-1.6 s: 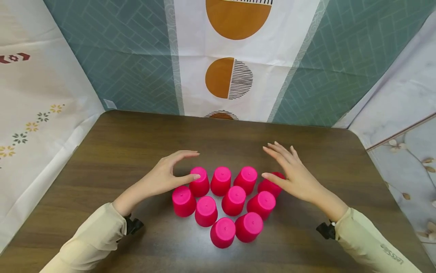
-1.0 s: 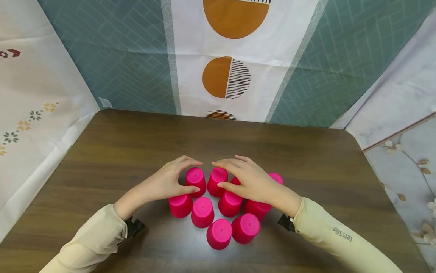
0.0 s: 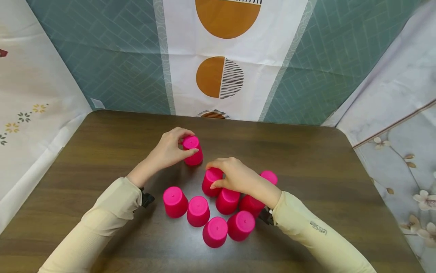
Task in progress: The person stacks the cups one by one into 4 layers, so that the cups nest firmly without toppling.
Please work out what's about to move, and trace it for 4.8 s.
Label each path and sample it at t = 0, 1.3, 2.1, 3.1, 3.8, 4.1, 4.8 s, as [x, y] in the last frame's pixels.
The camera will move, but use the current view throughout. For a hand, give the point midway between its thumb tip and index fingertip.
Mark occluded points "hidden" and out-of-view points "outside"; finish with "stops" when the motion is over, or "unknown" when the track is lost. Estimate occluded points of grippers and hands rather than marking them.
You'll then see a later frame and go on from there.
pink plastic cup: [193, 151] [194, 147] [193, 147] [191, 147] [191, 147] [189, 146] [194, 141]
pink plastic cup: [213, 182] [211, 181] [205, 180] [214, 145] [210, 146] [210, 147] [214, 151]
left hand: [192, 144] [196, 140] [196, 140] [195, 140] [196, 141] [195, 140] [202, 132]
right hand: [206, 179] [204, 179] [203, 176] [213, 141] [210, 143] [209, 143] [230, 145]

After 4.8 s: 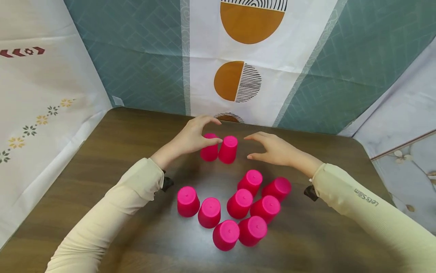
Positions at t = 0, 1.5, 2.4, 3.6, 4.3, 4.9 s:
pink plastic cup: [250, 182] [254, 160] [251, 154] [247, 152] stops
pink plastic cup: [277, 189] [287, 192] [286, 191] [281, 183] [271, 155] [265, 156]
left hand: [219, 134] [258, 156] [253, 147] [194, 188] [183, 203] [181, 202]
right hand: [245, 149] [279, 193] [279, 192] [281, 180] [270, 150] [264, 151]

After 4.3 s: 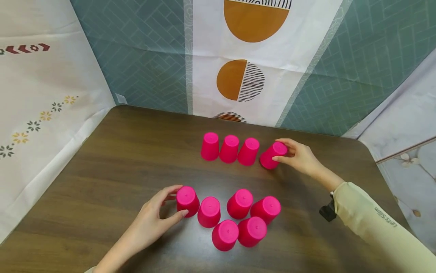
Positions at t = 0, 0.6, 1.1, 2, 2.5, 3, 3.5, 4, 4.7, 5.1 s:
pink plastic cup: [187, 201] [187, 201] [187, 201] [186, 182] [199, 144] [215, 128] [224, 130] stops
left hand: [183, 201] [181, 201] [184, 197] [183, 178] [194, 138] [213, 123] [223, 125] [223, 125] [222, 123] [212, 128]
right hand: [273, 150] [266, 151] [273, 149] [236, 199] [239, 204] stops

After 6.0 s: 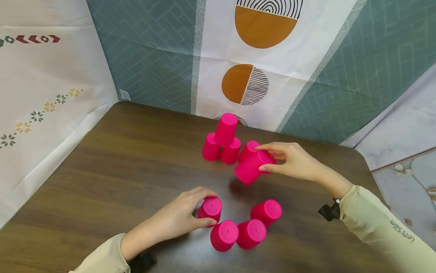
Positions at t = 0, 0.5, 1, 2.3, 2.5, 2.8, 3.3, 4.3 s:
pink plastic cup: [254, 167] [256, 136] [250, 133] stops
pink plastic cup: [210, 211] [212, 210] [213, 211] [213, 211] [214, 210] [217, 207] [246, 177] [289, 136]
pink plastic cup: [267, 212] [267, 212] [267, 212] [267, 212] [267, 212] [267, 212] [270, 214] [278, 215]
left hand: [214, 211] [214, 208] [216, 210] [216, 208] [216, 209] [221, 203] [247, 174] [289, 137]
right hand: [258, 159] [259, 130] [251, 126] [266, 140] [271, 153] [269, 189] [267, 215] [270, 219]

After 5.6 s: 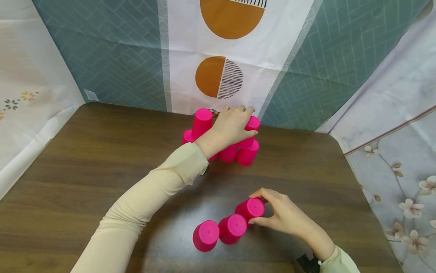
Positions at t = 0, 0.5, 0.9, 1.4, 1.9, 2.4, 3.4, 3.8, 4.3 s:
pink plastic cup: [250, 209] [250, 212] [255, 201] [270, 150] [258, 105] [246, 105] stops
pink plastic cup: [206, 236] [206, 236] [206, 236] [205, 239] [205, 241] [205, 243] [204, 243] [203, 243] [199, 200]
left hand: [253, 123] [246, 168] [218, 223] [212, 242] [209, 246] [209, 248] [208, 247] [208, 244] [198, 199]
right hand: [247, 212] [247, 212] [253, 201] [270, 150] [259, 97] [246, 95] [247, 97] [253, 107] [252, 154]

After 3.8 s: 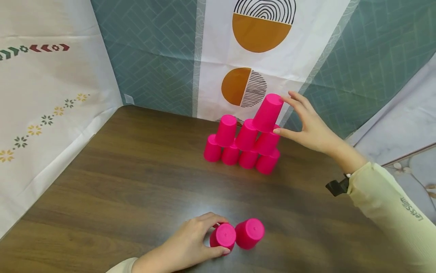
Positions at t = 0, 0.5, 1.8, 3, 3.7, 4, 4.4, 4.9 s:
pink plastic cup: [223, 238] [222, 198] [244, 107] [247, 108] stops
pink plastic cup: [249, 234] [249, 234] [250, 237] [251, 237] [256, 227] [256, 225] [254, 219] [259, 153]
left hand: [229, 239] [222, 195] [241, 96] [246, 98] [250, 152] [253, 220] [258, 221] [256, 158]
right hand: [277, 115] [274, 158] [251, 236] [252, 236] [259, 225] [262, 223] [263, 217] [271, 161]

